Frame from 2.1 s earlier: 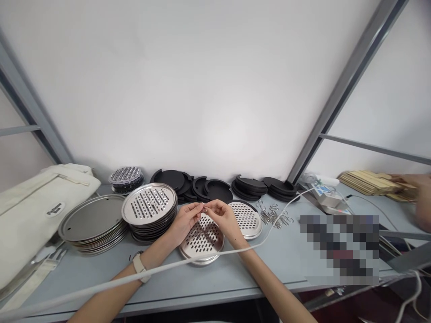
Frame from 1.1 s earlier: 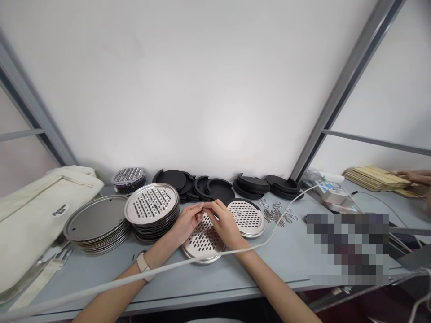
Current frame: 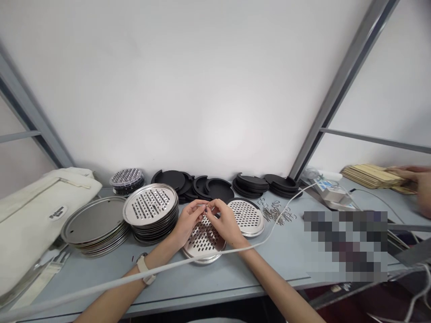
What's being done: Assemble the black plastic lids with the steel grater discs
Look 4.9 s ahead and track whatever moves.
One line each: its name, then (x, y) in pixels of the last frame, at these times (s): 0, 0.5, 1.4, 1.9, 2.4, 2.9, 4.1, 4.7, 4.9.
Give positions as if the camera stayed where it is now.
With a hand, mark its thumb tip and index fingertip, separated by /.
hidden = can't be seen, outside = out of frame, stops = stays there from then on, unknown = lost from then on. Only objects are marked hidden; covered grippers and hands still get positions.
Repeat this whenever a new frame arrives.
left hand: (208, 207)/(209, 204) (208, 207)/(207, 206) (207, 207)/(206, 209) (207, 208)/(208, 208) (208, 209)/(208, 209) (202, 201)/(201, 206) stops
right hand: (208, 209)/(208, 212) (207, 207)/(208, 212) (207, 212)/(208, 213) (208, 213)/(208, 214) (209, 214)/(210, 214) (213, 215)/(212, 214) (203, 226)/(203, 229) (210, 210)/(210, 215) (211, 209)/(211, 213)

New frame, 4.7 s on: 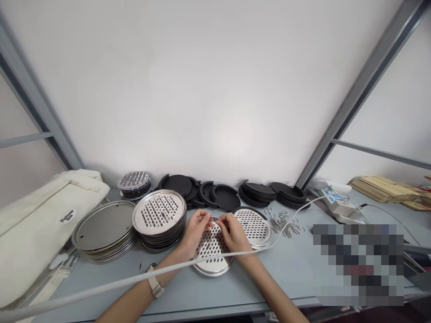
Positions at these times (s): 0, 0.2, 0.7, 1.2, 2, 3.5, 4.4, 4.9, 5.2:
bunch of small metal clips: (212, 219) (213, 220) (214, 221) (214, 218) (220, 226) stops
left hand: (212, 214)/(210, 217) (212, 214)/(210, 217) (212, 213)/(210, 216) (215, 214)/(214, 218) (222, 225)/(220, 226) (223, 228)/(219, 226) stops
right hand: (219, 221)/(219, 225) (220, 219)/(220, 223) (221, 221)/(219, 216) (221, 221)/(218, 221) (224, 225)/(223, 226) (224, 228)/(223, 229) (222, 228)/(224, 230) (220, 231)/(220, 233) (222, 229)/(221, 233)

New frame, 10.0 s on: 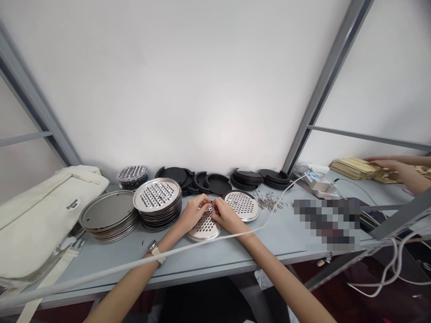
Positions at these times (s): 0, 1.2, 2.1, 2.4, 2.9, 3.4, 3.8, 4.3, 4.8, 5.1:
right hand: (214, 210)/(214, 212) (216, 204)/(214, 205) (215, 205)/(213, 207) (217, 204)/(218, 208) (215, 207)/(214, 207) (217, 201)/(221, 206) (214, 207)/(215, 208) (214, 205)/(216, 209) (215, 204)/(214, 206) (216, 204)/(213, 206)

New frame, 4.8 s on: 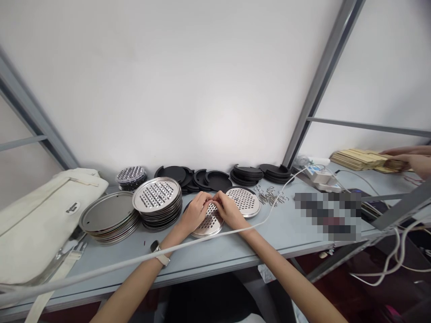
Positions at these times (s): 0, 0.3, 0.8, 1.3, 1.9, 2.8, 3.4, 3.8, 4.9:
bunch of small metal clips: (211, 200) (211, 199) (214, 200) (212, 199) (214, 199) (213, 208) (211, 208) (212, 208) (213, 215)
left hand: (210, 201)/(213, 202) (209, 200)/(213, 201) (211, 203)/(214, 203) (210, 202)/(215, 203) (210, 203)/(216, 202) (208, 211)/(215, 211) (205, 206)/(211, 208) (205, 208)/(211, 211) (211, 214)/(216, 216)
right hand: (215, 201)/(215, 203) (216, 201)/(213, 204) (216, 201)/(219, 205) (215, 202)/(214, 203) (217, 199)/(220, 202) (219, 212)/(218, 211) (219, 208)/(219, 208) (216, 210)/(215, 209) (218, 213)/(215, 213)

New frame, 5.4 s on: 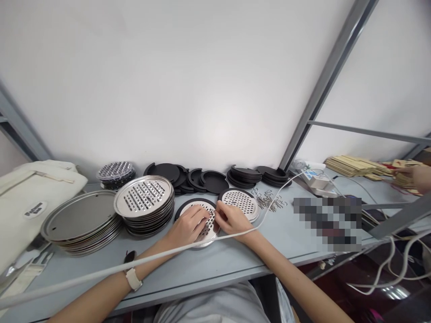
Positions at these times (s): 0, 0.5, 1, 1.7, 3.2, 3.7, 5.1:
bunch of small metal clips: (207, 220) (209, 216) (209, 216) (208, 217) (202, 218) (199, 220) (200, 223)
small metal clip: hidden hidden hidden hidden (261, 198) (259, 196) (214, 224)
left hand: (206, 220)/(211, 222) (207, 223)/(211, 225) (207, 226)/(211, 225) (206, 224)/(209, 226) (200, 217)/(209, 218) (202, 219)/(207, 218) (214, 225)/(211, 223)
right hand: (218, 213)/(218, 217) (214, 216)/(215, 218) (214, 218)/(212, 218) (217, 211)/(220, 213) (264, 197)/(264, 199) (256, 194)/(255, 197) (214, 230)/(214, 232)

